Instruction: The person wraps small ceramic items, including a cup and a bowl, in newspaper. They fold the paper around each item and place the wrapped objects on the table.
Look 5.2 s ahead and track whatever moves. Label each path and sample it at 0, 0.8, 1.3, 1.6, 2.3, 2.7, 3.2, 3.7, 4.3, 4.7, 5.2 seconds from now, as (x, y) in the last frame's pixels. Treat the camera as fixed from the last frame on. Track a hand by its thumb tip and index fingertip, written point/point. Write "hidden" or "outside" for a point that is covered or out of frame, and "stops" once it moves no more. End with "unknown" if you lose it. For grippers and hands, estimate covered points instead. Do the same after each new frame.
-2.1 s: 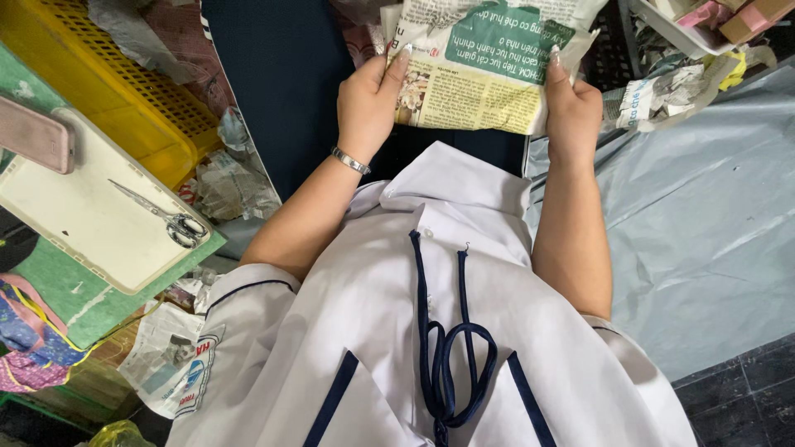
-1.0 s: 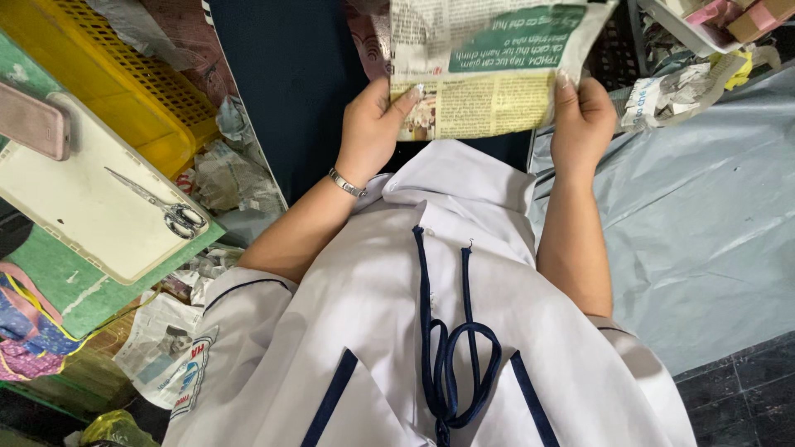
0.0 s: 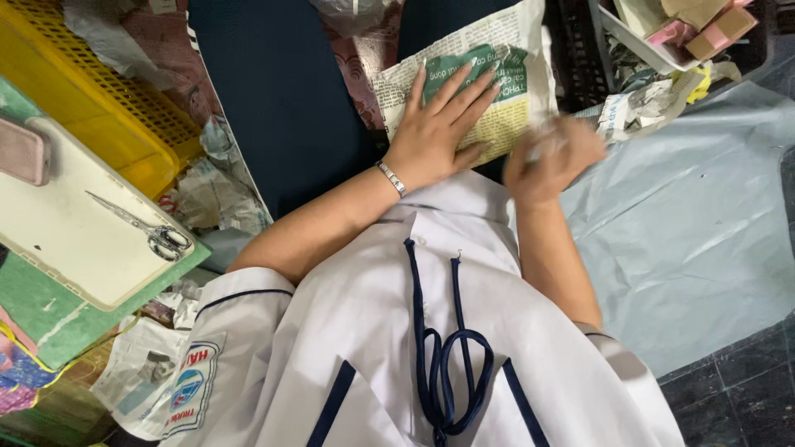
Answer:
newspaper sheet with green panel and red masthead: (470, 84) (469, 117) (463, 106) (461, 104) (477, 98) (490, 102) outside outside hidden hidden hidden
left hand: (485, 148)/(496, 86) (406, 124)/(376, 91) (397, 128)/(377, 97) (410, 169)/(372, 111) (466, 157)/(482, 113) (457, 128)/(429, 44) outside outside outside outside outside
right hand: (518, 125)/(530, 119) (518, 154)/(537, 134) (482, 177)/(467, 146) (474, 179)/(465, 144) (506, 100)/(546, 79) (516, 98)/(549, 72) outside outside outside outside outside

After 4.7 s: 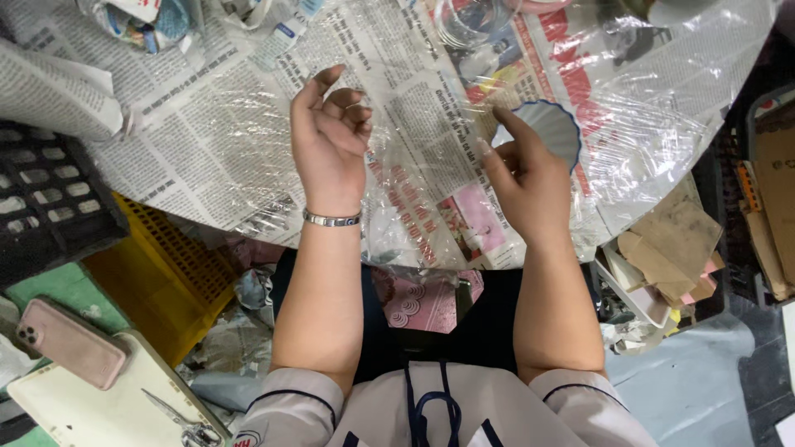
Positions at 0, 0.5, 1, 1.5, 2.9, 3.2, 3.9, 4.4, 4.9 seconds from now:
crumpled newspaper wrapping with blue headline: (248, 10) (248, 10) (337, 42) (468, 128) (453, 106) (441, 108) (454, 103) (469, 105) (453, 95)
left hand: (307, 87)/(338, 74) (215, 125)/(244, 111) (242, 90)/(256, 76) (451, 124)/(447, 78) (371, 133)/(411, 118) (373, 103)/(405, 82) (379, 99)/(411, 79) (393, 97)/(417, 76) (397, 91)/(418, 67)
right hand: (487, 158)/(503, 113) (327, 89)/(320, 6) (354, 78)/(369, 36) (477, 178)/(478, 162) (529, 152)/(527, 145) (464, 172)/(502, 140) (488, 134)/(505, 130) (529, 128)/(531, 113) (467, 153)/(469, 129)

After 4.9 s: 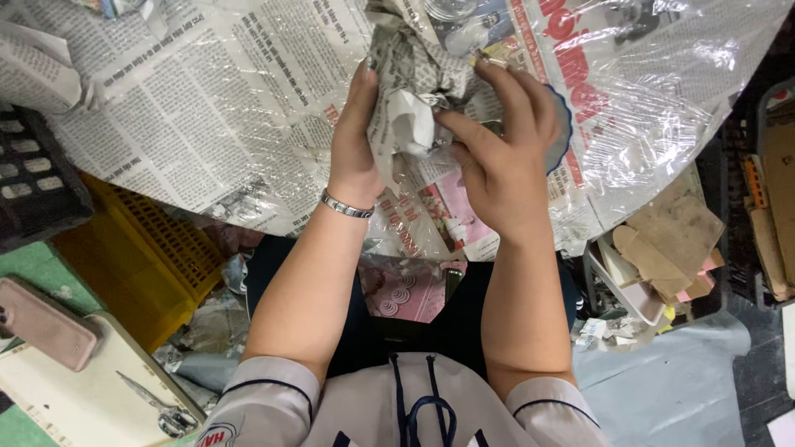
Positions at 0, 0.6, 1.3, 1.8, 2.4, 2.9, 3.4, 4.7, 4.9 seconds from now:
crumpled newspaper wrapping with blue headline: (420, 87) (427, 91) (477, 122) (451, 85) (437, 79) (480, 88) (463, 84) (331, 80) (301, 65)
left hand: (367, 75)/(393, 46) (395, 92)/(392, 48) (416, 94)/(440, 74) (388, 81)/(388, 48) (360, 82)/(380, 74) (378, 87)/(399, 75) (367, 73)/(386, 87) (250, 77)/(265, 49) (230, 75)/(248, 46)
right hand: (443, 148)/(444, 122) (459, 137)/(466, 136) (554, 105)/(576, 95) (413, 177)/(442, 115) (462, 126)/(491, 112) (481, 130)/(483, 108) (476, 148)/(481, 114) (413, 138)/(444, 89) (419, 162)/(434, 121)

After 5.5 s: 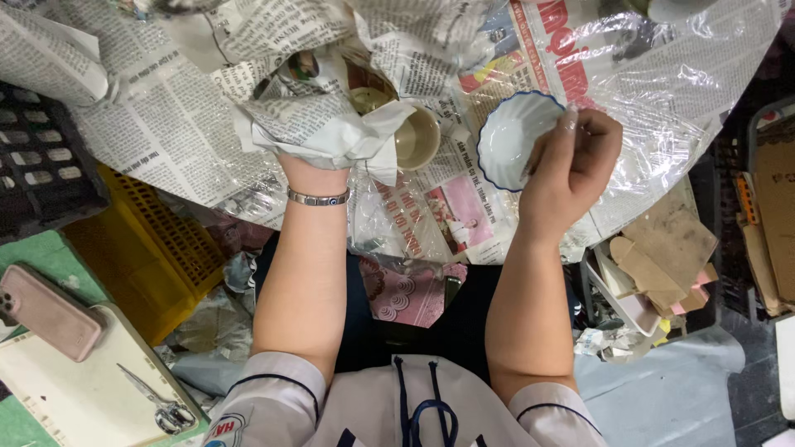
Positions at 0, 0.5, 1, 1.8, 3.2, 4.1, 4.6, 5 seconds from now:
crumpled newspaper wrapping with blue headline: (329, 87) (338, 93) (396, 92) (475, 130) (512, 280) (524, 392) (491, 373) (471, 359)
left hand: (278, 109)/(301, 94) (330, 112)/(349, 114) (329, 88)/(362, 78) (338, 90)/(394, 60) (432, 249)/(429, 235) (465, 426)/(495, 395) (496, 397)/(528, 358) (470, 354)/(494, 322)
right hand: (570, 122)/(566, 130) (508, 124)/(520, 132) (464, 160)/(509, 112) (576, 134)/(587, 127) (608, 310)/(637, 311) (660, 424)/(691, 429) outside/(478, 444) (496, 385)/(485, 386)

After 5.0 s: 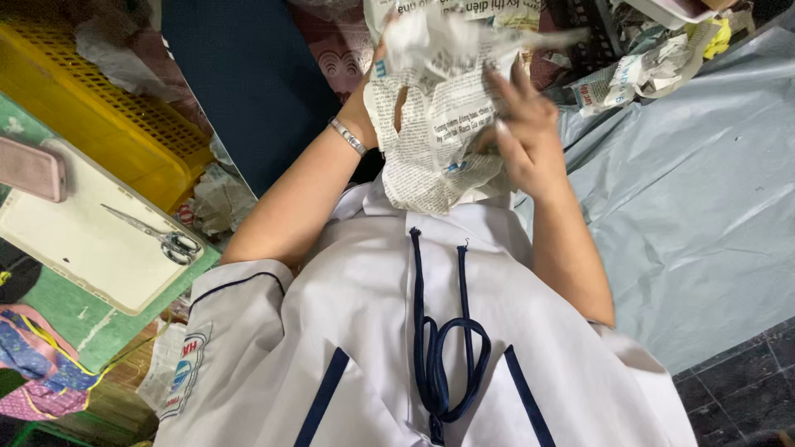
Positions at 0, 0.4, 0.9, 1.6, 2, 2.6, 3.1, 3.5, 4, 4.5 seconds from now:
crumpled newspaper wrapping with blue headline: (450, 106) (450, 94) (455, 98) (461, 103) (461, 108) (471, 108) (478, 78) (473, 75) (483, 78) (464, 75)
left hand: (449, 102)/(465, 26) (446, 91)/(464, 27) (372, 46)/(367, 2) (442, 180)/(480, 100) (371, 105)/(423, 101) (394, 109)/(427, 107) (408, 78)/(400, 98) (403, 58)/(405, 60) (402, 58)/(394, 54) (478, 113)/(472, 55)
right hand: (491, 130)/(480, 145) (481, 112)/(458, 91) (477, 157)/(457, 71) (524, 103)/(496, 97) (517, 113)/(493, 102) (521, 135)/(519, 113) (526, 78)/(529, 77) (517, 69)/(530, 52) (517, 125)/(542, 78) (510, 136)/(547, 83)

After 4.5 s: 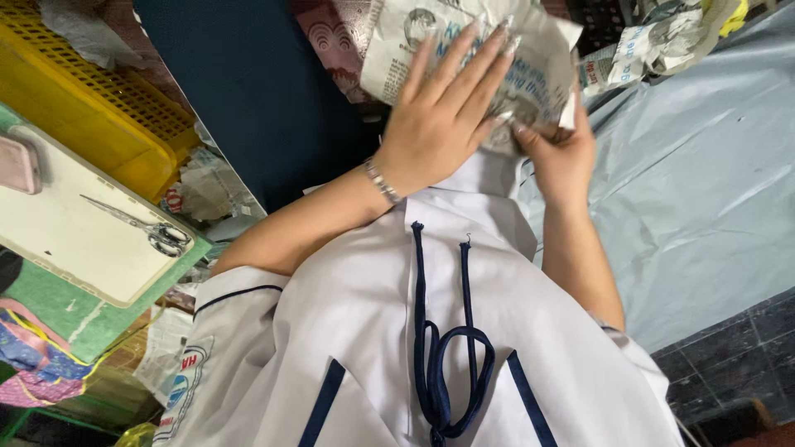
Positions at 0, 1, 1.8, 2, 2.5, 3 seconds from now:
crumpled newspaper wrapping with blue headline: (475, 68) (471, 108) (484, 68) (494, 68) outside outside
left hand: (489, 111)/(485, 48) (396, 152)/(449, 125) (433, 83)/(430, 84) (442, 93)/(427, 75) outside outside
right hand: (519, 133)/(561, 78) (521, 132)/(506, 118) (533, 80)/(543, 99) (551, 77)/(557, 88) outside outside

